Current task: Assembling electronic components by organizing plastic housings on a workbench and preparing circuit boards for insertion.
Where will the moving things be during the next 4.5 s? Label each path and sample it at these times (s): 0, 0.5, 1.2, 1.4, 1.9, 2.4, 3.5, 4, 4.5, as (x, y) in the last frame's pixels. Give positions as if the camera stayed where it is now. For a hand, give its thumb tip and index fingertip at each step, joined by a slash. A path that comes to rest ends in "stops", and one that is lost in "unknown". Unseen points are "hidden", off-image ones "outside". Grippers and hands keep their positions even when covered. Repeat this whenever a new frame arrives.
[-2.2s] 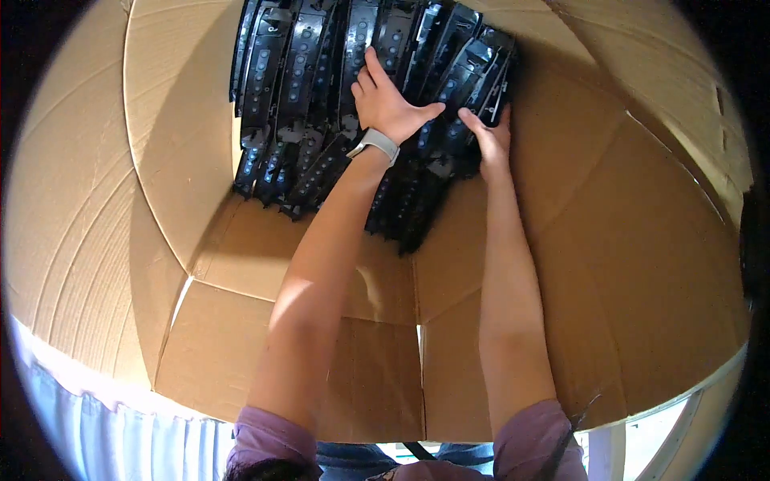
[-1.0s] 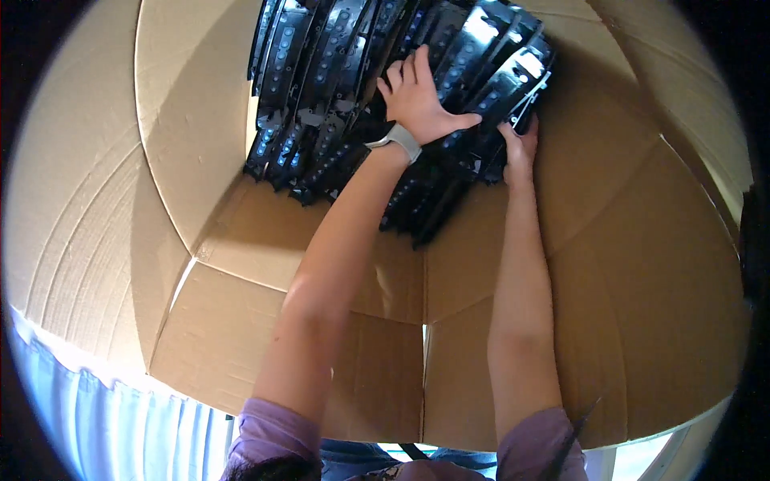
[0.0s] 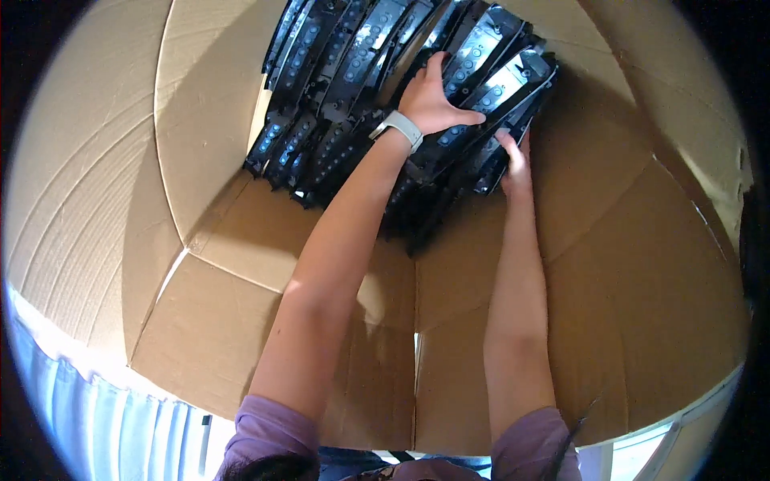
bundle of black plastic housings: (475, 108) (482, 105) (495, 154) (453, 265) outside hidden hidden hidden hidden
left hand: (480, 118)/(441, 52) (488, 113)/(438, 50) (491, 161)/(437, 74) (437, 243)/(370, 127) outside unknown
right hand: (500, 131)/(517, 112) (498, 131)/(517, 109) (505, 179)/(537, 135) (466, 262)/(516, 177) outside unknown

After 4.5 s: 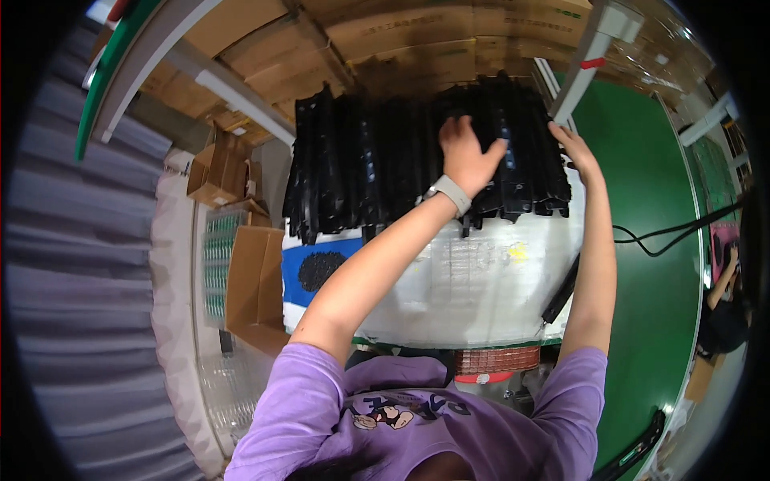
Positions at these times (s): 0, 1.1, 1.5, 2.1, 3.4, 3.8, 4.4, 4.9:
bundle of black plastic housings: (508, 150) (533, 131) stops
bundle of black plastic housings: (301, 308) (301, 308) (301, 308) (320, 308) (325, 311) (328, 315) (329, 314) (315, 311)
left hand: (505, 145)/(471, 120) (272, 350)/(274, 351) (296, 328)/(295, 327) (301, 299)/(290, 295) (314, 311)/(316, 304) (314, 314)/(317, 308) (312, 315)/(316, 307) (299, 316)/(307, 309)
right hand: (562, 126)/(572, 121) (268, 361)/(267, 348) (298, 341)/(307, 337) (343, 318)/(363, 320) (332, 323)/(347, 318) (336, 327)/(348, 325) (336, 328)/(342, 327) (320, 327)/(331, 321)

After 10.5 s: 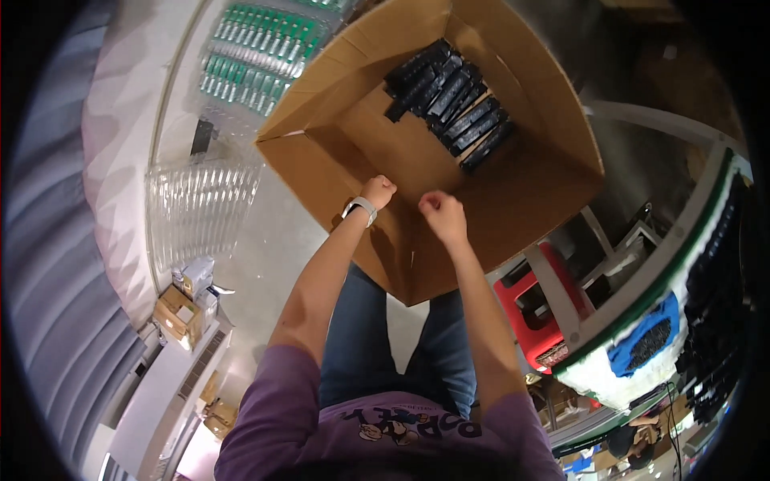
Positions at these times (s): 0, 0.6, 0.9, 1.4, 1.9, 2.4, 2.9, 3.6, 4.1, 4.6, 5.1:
bundle of black plastic housings: (451, 102) (449, 108) (450, 112) (455, 107) (452, 106) (449, 104) (444, 103) (411, 112) (394, 261) (516, 425) (599, 433)
left hand: (394, 184)/(390, 186) (398, 117)/(390, 113) (401, 112)/(401, 110) (430, 89)/(422, 76) (434, 91)/(423, 69) (435, 85)/(423, 67) (439, 97)/(435, 81) (392, 126)/(386, 99) (353, 288)/(359, 233) (475, 463)/(508, 421) (581, 465)/(603, 433)
right hand: (424, 202)/(424, 200) (480, 162)/(496, 170) (479, 161)/(498, 163) (480, 157)/(496, 159) (462, 129)/(475, 127) (464, 115)/(469, 114) (454, 109)/(456, 106) (411, 141)/(422, 125) (398, 336)/(446, 265) (479, 468)/(519, 437) (577, 468)/(601, 442)

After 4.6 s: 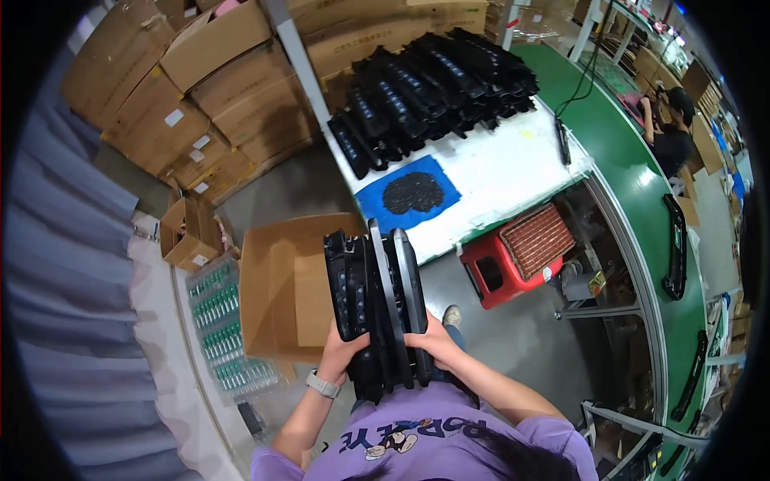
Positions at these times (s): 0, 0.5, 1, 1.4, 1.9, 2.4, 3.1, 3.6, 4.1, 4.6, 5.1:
bundle of black plastic housings: (379, 307) (536, 190) (546, 160) (537, 133) (556, 150) (521, 73) (416, 44) (413, 54) (402, 58) (392, 69) (379, 79)
left hand: (371, 337)/(357, 310) (511, 234)/(481, 218) (531, 185)/(508, 174) (516, 150)/(499, 142) (544, 177)/(516, 160) (519, 121)/(472, 109) (408, 63)/(385, 80) (400, 74)/(368, 87) (398, 77)/(364, 87) (381, 83)/(366, 89) (371, 106)/(356, 106)
right hand: (401, 341)/(401, 306) (532, 234)/(519, 211) (539, 197)/(533, 189) (526, 164)/(523, 161) (550, 193)/(545, 187) (536, 122)/(516, 117) (435, 46)/(430, 55) (432, 46)/(444, 43) (425, 52)/(429, 43) (378, 72)/(375, 65) (383, 78)/(376, 68)

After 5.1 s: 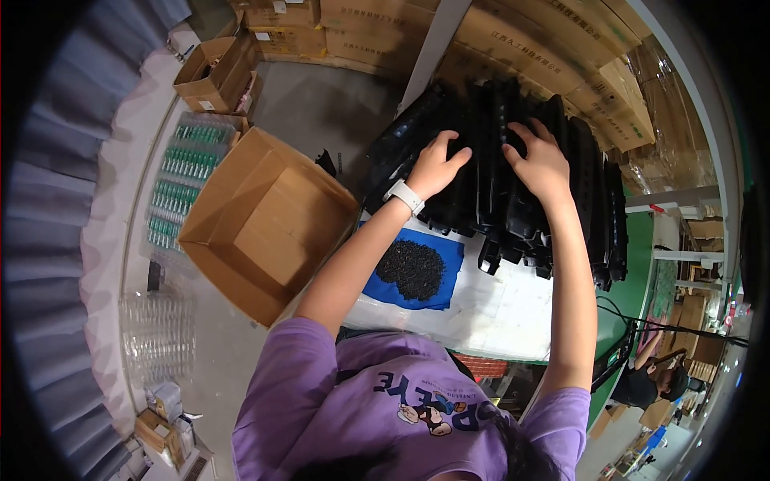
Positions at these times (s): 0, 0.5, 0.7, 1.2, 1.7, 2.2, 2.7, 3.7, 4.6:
bundle of black plastic housings: (505, 168) (495, 158) (495, 150) stops
long black plastic housing: (432, 162) (432, 162) (406, 169) (403, 183) (412, 167) (434, 151) (413, 140) (410, 150) (391, 161)
left hand: (468, 153)/(455, 133) (431, 153)/(445, 143) (408, 120)/(388, 97) (419, 174)/(386, 137) (433, 151)/(391, 126) (414, 148)/(406, 134) (403, 130)/(400, 130) (410, 124)/(413, 128) (390, 134)/(406, 139)
right hand: (510, 145)/(517, 124) (511, 151)/(513, 131) (512, 151)/(514, 133) (512, 154)/(514, 136) (509, 149)/(508, 132) (493, 141)/(491, 122) (477, 146)/(477, 124) (480, 143)/(481, 123) (443, 132)/(467, 133)

